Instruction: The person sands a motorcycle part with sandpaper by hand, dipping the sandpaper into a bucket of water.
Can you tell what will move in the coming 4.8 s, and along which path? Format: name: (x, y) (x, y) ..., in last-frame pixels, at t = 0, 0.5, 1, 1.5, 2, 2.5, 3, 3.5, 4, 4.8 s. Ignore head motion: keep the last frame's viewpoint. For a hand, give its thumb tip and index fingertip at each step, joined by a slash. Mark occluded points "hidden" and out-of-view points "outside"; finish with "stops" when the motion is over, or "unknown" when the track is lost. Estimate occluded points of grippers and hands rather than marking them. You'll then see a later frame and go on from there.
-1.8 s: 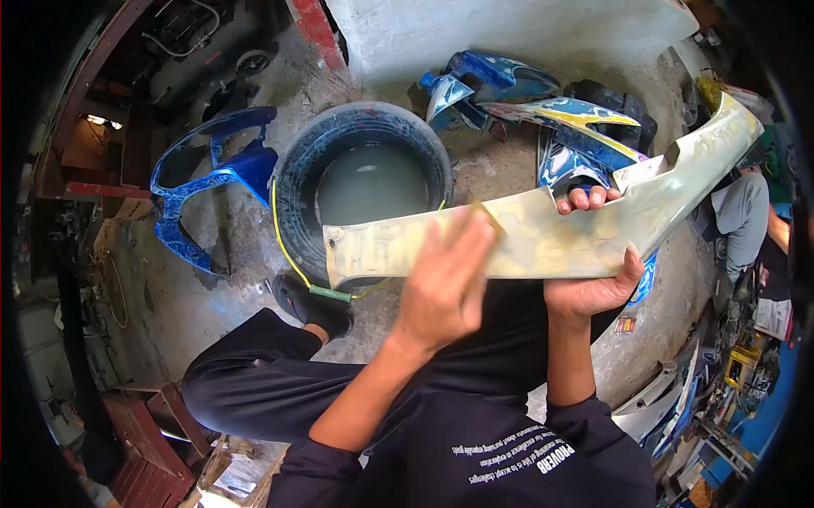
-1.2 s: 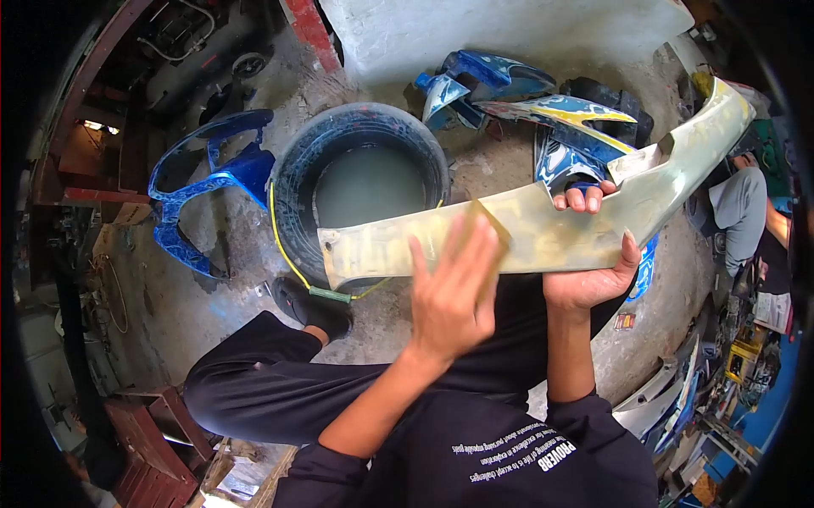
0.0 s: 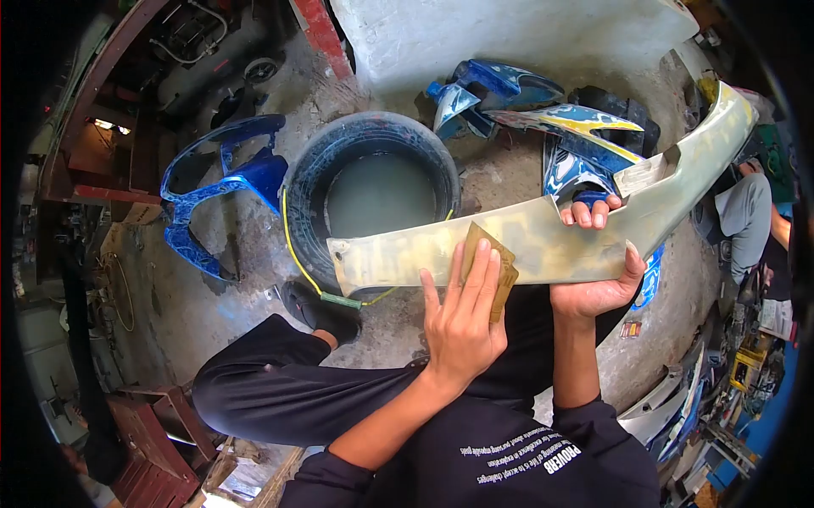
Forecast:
folded brown sandpaper: (490, 264) (473, 238) (480, 225) (491, 262) (485, 260) (477, 224) (479, 222) (483, 247) (486, 258) (491, 264)
left hand: (492, 295)/(494, 250) (484, 266)/(480, 219) (489, 259)/(484, 210) (497, 291)/(494, 245) (496, 287)/(493, 242) (497, 252)/(484, 205) (495, 257)/(488, 212) (496, 276)/(489, 233) (498, 289)/(493, 245) (500, 299)/(498, 255)

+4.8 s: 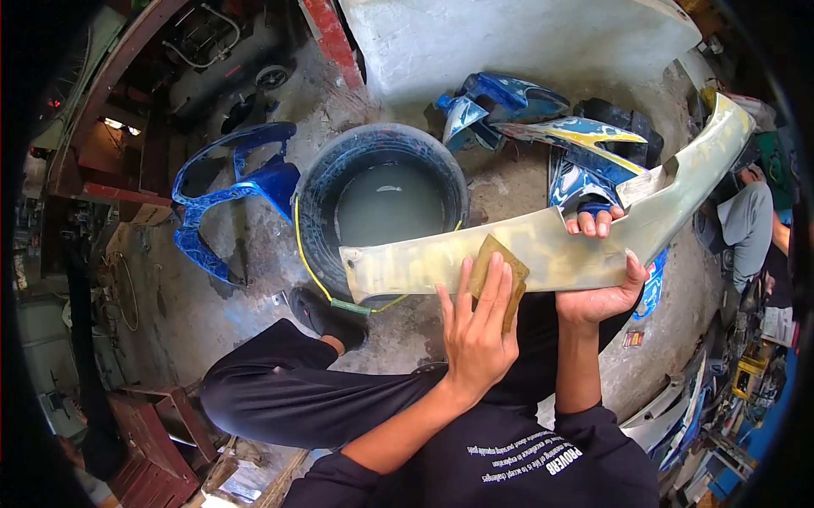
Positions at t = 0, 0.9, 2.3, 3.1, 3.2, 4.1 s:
folded brown sandpaper: (499, 273) (487, 282) (455, 242) (460, 265) (453, 241) (445, 236)
left hand: (507, 307)/(506, 265) (496, 314)/(493, 274) (473, 270)/(462, 231) (473, 289)/(462, 251) (472, 275)/(460, 238) (463, 269)/(451, 231)

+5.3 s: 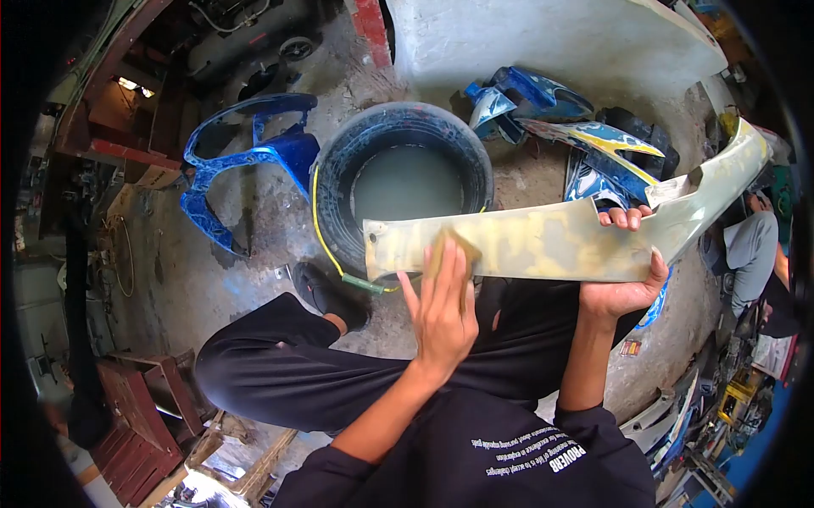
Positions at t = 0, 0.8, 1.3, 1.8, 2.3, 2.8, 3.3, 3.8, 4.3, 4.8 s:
folded brown sandpaper: (453, 258) (443, 260) (418, 238) (399, 233) (403, 236) (442, 236) (460, 247) (453, 265) (415, 253) (394, 233)
left hand: (465, 282)/(457, 244) (454, 284)/(441, 247) (444, 268)/(432, 232) (428, 257)/(412, 223) (429, 259)/(415, 225) (458, 263)/(444, 228) (460, 282)/(456, 245) (462, 291)/(451, 254) (431, 279)/(415, 245) (413, 260)/(393, 229)

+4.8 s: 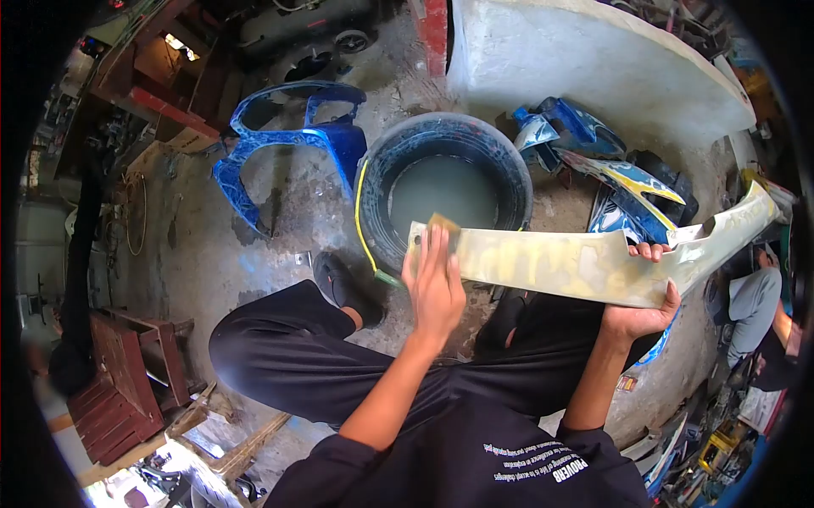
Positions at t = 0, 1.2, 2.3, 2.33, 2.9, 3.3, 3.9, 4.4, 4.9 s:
folded brown sandpaper: (441, 237) (426, 273) (426, 254) (424, 250) (447, 253) (440, 242) (449, 276) (446, 283) (448, 286)
left hand: (456, 266)/(441, 234) (439, 293)/(428, 264) (433, 275)/(425, 248) (435, 270)/(426, 243) (458, 278)/(446, 247) (455, 269)/(439, 236) (466, 301)/(462, 267) (463, 308)/(453, 275) (464, 310)/(452, 274)

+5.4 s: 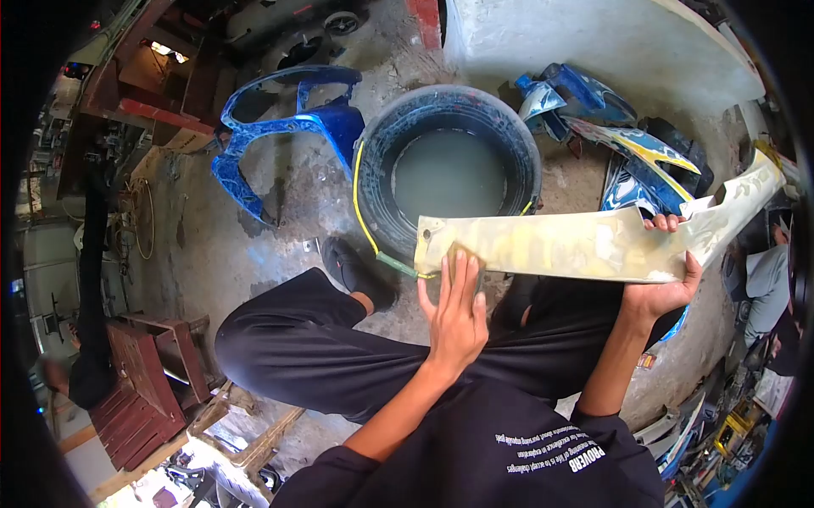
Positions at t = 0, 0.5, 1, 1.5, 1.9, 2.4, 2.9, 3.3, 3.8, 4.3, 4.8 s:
folded brown sandpaper: (463, 264) (466, 255) (462, 238) (475, 220) (479, 221) (477, 212) (482, 210) (496, 214) (501, 212) (512, 207) (506, 207)
left hand: (480, 290)/(467, 251) (480, 279)/(469, 240) (479, 265)/(465, 224) (488, 247)/(474, 208) (491, 249)/(477, 208) (489, 236)/(472, 198) (496, 233)/(478, 195) (513, 245)/(497, 203) (517, 242)/(500, 200) (528, 236)/(511, 192) unknown

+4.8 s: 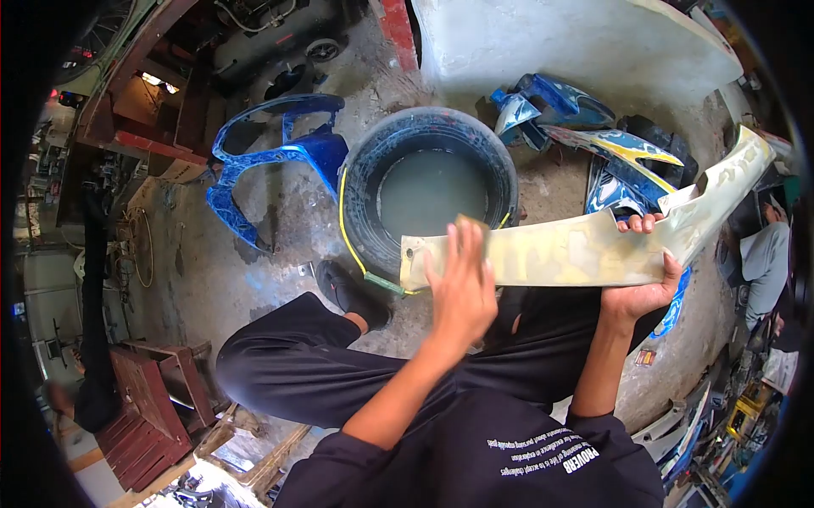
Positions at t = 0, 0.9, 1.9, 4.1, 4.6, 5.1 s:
folded brown sandpaper: (480, 223) (469, 224) (497, 248) (512, 218) (449, 240) (487, 250)

